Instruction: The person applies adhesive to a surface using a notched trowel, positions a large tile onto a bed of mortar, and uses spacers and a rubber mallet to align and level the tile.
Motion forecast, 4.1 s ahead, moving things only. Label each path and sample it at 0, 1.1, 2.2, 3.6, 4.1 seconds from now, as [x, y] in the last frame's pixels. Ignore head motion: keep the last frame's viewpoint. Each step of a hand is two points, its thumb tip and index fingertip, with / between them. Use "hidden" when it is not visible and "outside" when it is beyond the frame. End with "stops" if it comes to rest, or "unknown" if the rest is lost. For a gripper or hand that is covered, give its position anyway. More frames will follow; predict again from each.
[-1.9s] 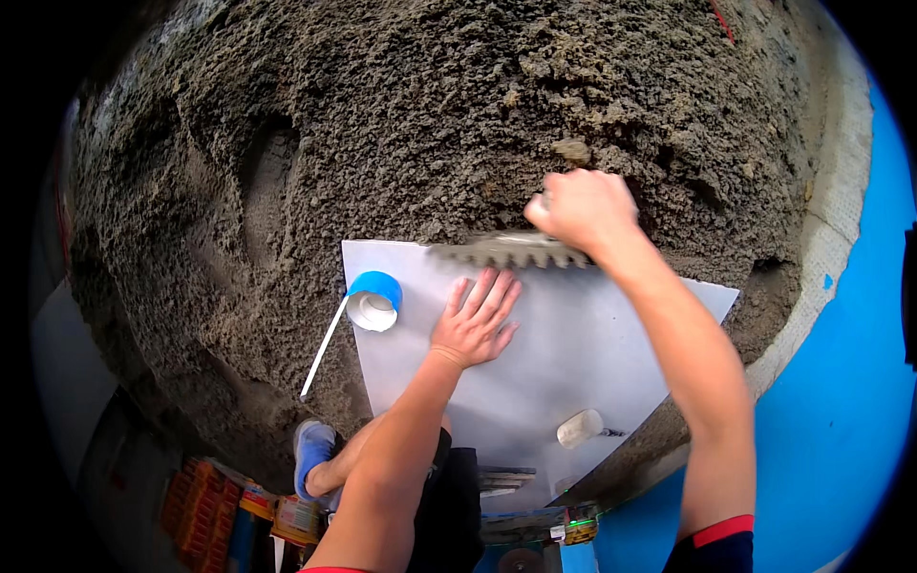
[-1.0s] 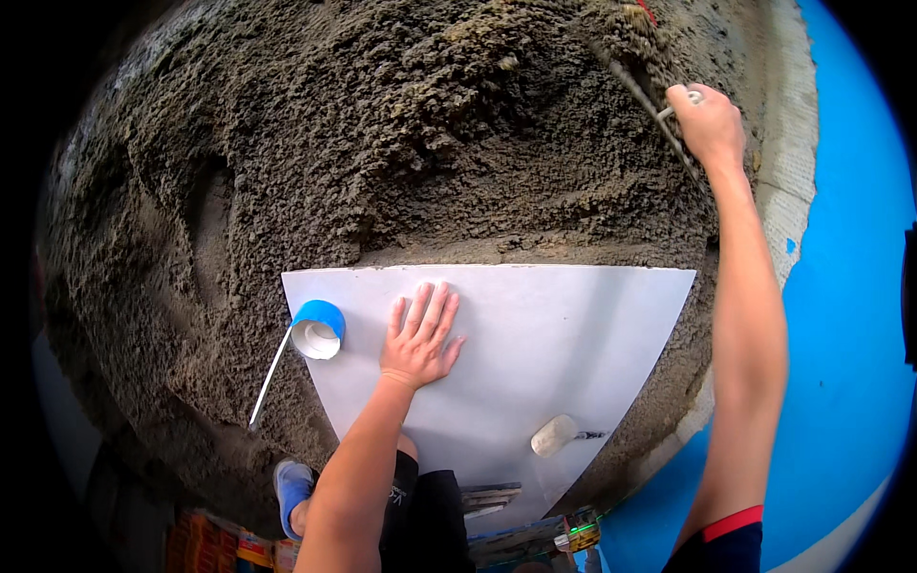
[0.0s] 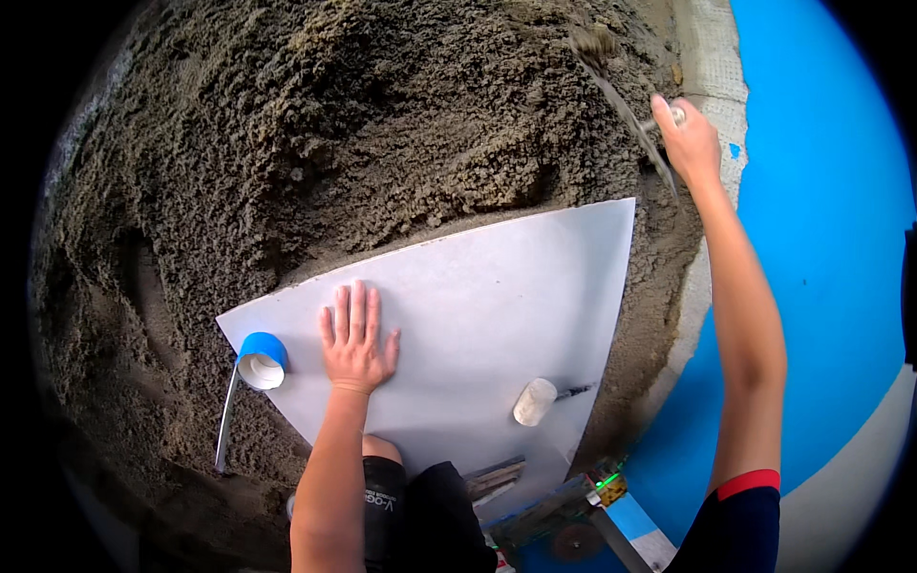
white rubber mallet: [540, 400] [622, 32] [471, 174] [486, 483] outside
right hand: [652, 110]/[668, 129] [651, 91]/[636, 129] [503, 181]/[531, 186] [485, 517]/[485, 527] outside

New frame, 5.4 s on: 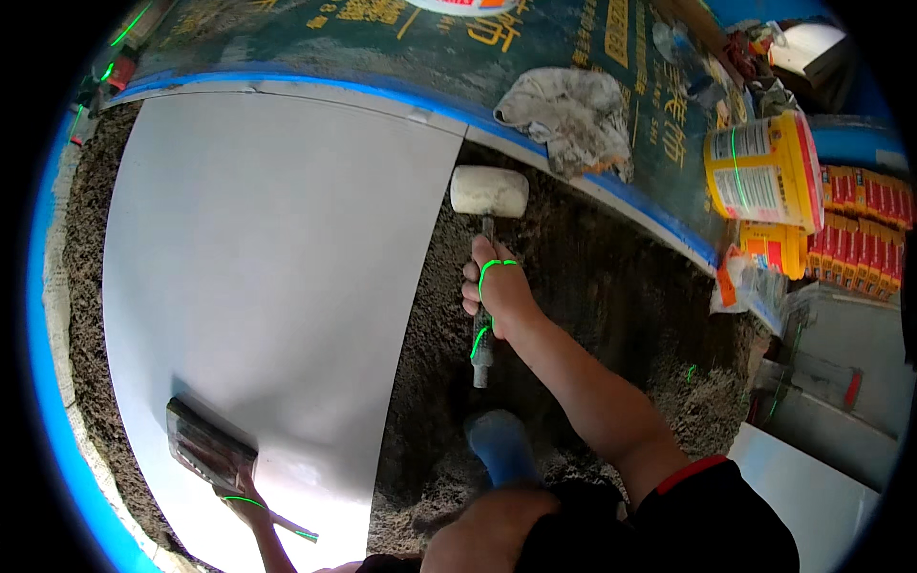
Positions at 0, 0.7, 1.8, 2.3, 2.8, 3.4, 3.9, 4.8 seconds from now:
white rubber mallet: [489, 205] [490, 194] [505, 188] [647, 170] [637, 117] stops
rectangular tile beater with handle: [211, 444] [211, 444] [210, 445] [196, 425] [183, 433] stops
left hand: [241, 466]/[213, 469] [241, 465]/[218, 471] [243, 464]/[217, 469] [216, 459]/[177, 451] [394, 264]/[335, 221] [410, 238]/[369, 188] [397, 224]/[365, 179] [360, 210]/[344, 175]
right hand: [475, 236]/[471, 252] [489, 213]/[487, 232] [501, 218]/[501, 240] [626, 202]/[626, 215] [628, 148]/[642, 135] [458, 184]/[467, 110] [461, 169]/[451, 122] [751, 274]/[759, 274]

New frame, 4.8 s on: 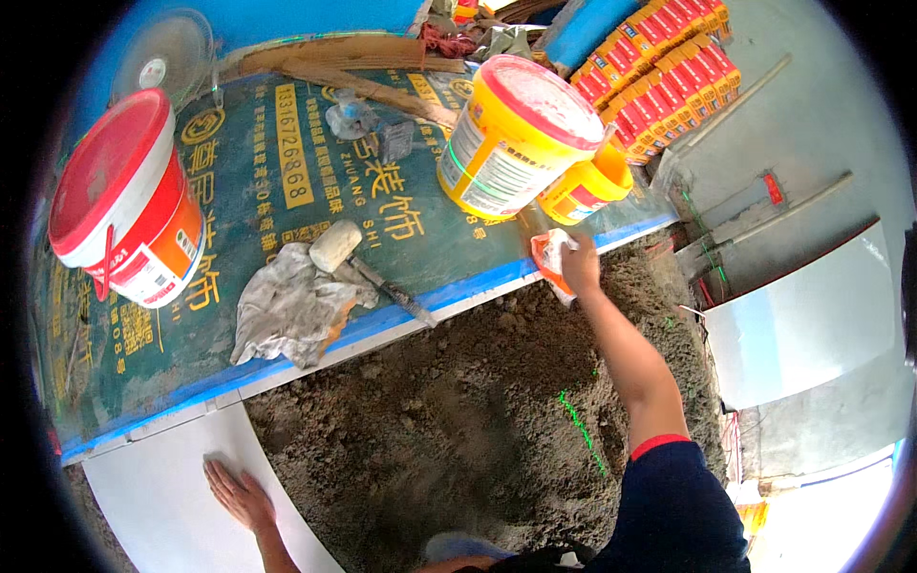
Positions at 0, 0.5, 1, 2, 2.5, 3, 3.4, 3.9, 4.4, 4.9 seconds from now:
open yellow bucket: [587, 186] [577, 180] [578, 182] [641, 349] [616, 369] [589, 358] [154, 432] [66, 348] [70, 339] [61, 350]
steel hammer with wooden handle: [608, 136] [600, 140] [598, 143] [693, 291] [690, 351] [659, 331] [79, 423] hidden hidden [52, 302]
left hand: [240, 473]/[213, 460] [233, 422]/[214, 412] [538, 157]/[541, 117] [531, 145]/[537, 118] [341, 415]/[322, 397] outside [250, 566]/outside [231, 568]/outside [187, 547]/[186, 569] [146, 526]/[144, 549]
right hand: [562, 245]/[573, 235] [593, 204]/[616, 186] [586, 193]/[595, 179] [650, 393]/[659, 389] [634, 394]/[637, 379] [615, 388]/[609, 354] [208, 498]/[188, 451] [82, 389]/[73, 366] [86, 393]/[81, 361] unknown

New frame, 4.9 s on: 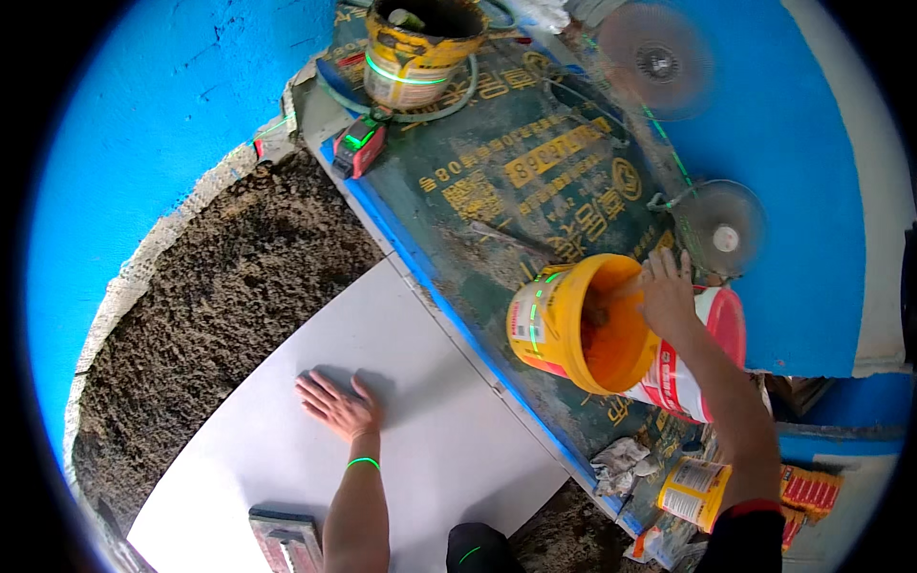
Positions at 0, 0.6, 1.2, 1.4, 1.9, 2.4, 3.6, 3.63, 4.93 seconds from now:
steel hammer with wooden handle: [619, 294] [695, 348] [514, 204] [520, 223] [495, 225] stops
red tile leveling wedge: hidden hidden hidden hidden hidden hidden outside outside [570, 442]
left hand: [348, 377]/[306, 372] [350, 386]/[306, 378] [349, 381]/[308, 372] [340, 384]/[298, 377] [332, 383]/[291, 375] [328, 378]/[283, 370] outside outside [534, 454]/[545, 438]
right hand: [638, 289]/[639, 270] [733, 406]/[737, 395] [485, 242]/[496, 250] [463, 263]/[482, 269] [573, 315]/[583, 303] [547, 303]/[549, 284] outside outside [568, 436]/[575, 436]

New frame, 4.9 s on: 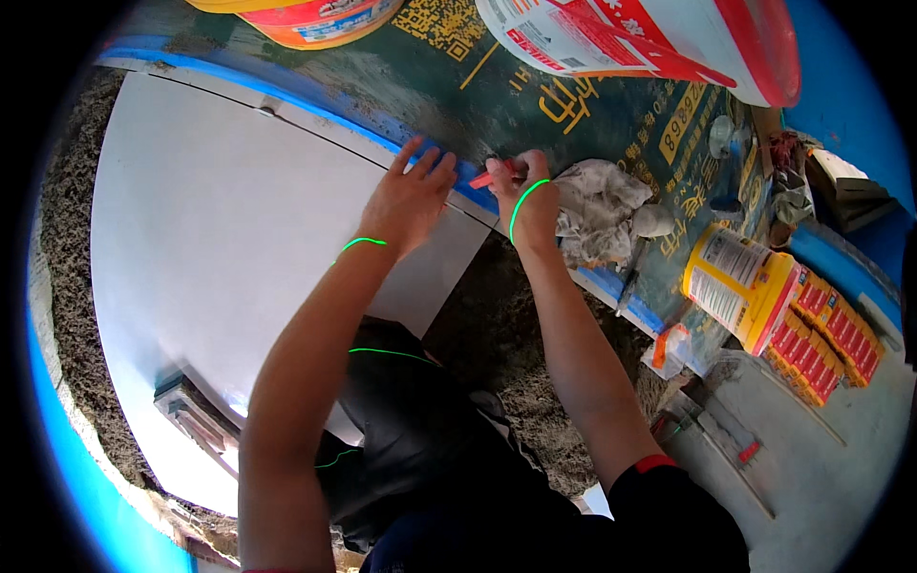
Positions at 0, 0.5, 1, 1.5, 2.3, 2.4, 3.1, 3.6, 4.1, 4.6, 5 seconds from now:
red tile leveling wedge: [491, 175] [466, 194] [453, 205] [460, 197] [466, 211] [465, 214] [454, 210] stops
red tile leveling wedge: hidden [438, 208] [431, 212] [424, 216] [232, 266] [232, 265] [235, 246] [231, 229] [314, 75] [285, 95] [304, 93]
left hand: [434, 204]/[451, 174] [430, 205]/[449, 177] [423, 205]/[447, 177] [410, 211]/[434, 184] [228, 260]/[220, 230] [228, 259]/[218, 229] [239, 247]/[217, 220] [227, 212]/[270, 183] [265, 114]/[288, 78] [256, 115]/[277, 82] [259, 117]/[280, 82]
right hand: [492, 164]/[513, 167] [466, 172]/[486, 174] [457, 182]/[479, 185] [446, 222]/[488, 183] [464, 217]/[493, 198] [466, 218]/[494, 199] [330, 218]/[335, 200] [251, 253]/[248, 220] [329, 48]/[351, 52] [299, 69]/[317, 68] [310, 81]/[329, 72]

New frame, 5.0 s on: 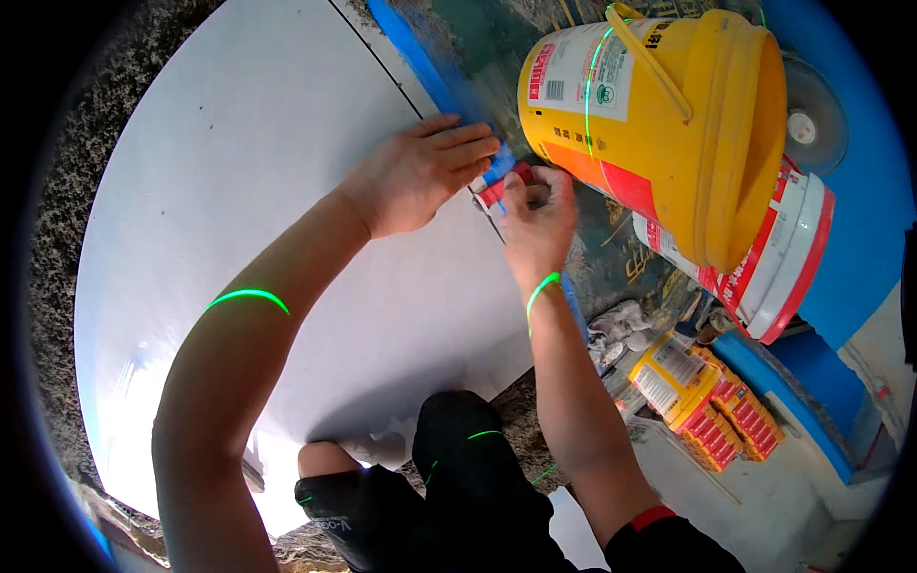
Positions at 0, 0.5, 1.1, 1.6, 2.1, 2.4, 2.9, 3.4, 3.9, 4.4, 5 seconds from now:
red tile leveling wedge: [500, 188] [500, 189] [496, 194] [486, 203] [471, 210] [479, 207] stops
red tile leveling wedge: hidden hidden hidden hidden hidden hidden hidden [868, 193] [412, 82] outside [358, 10]
left hand: [436, 178]/[484, 160] [437, 176]/[483, 160] [443, 180]/[485, 160] [213, 227]/[215, 183] [234, 199]/[207, 140] [217, 191]/[190, 144] [228, 186]/[200, 139] [254, 200]/[225, 141] unknown
right hand: [510, 179]/[527, 178] [512, 173]/[533, 173] [483, 213]/[539, 189] [480, 209]/[533, 208] [487, 215]/[488, 213] [484, 350]/[509, 342] [616, 109]/[616, 90] [865, 234]/[858, 191] [422, 44]/[415, 56] outside outside

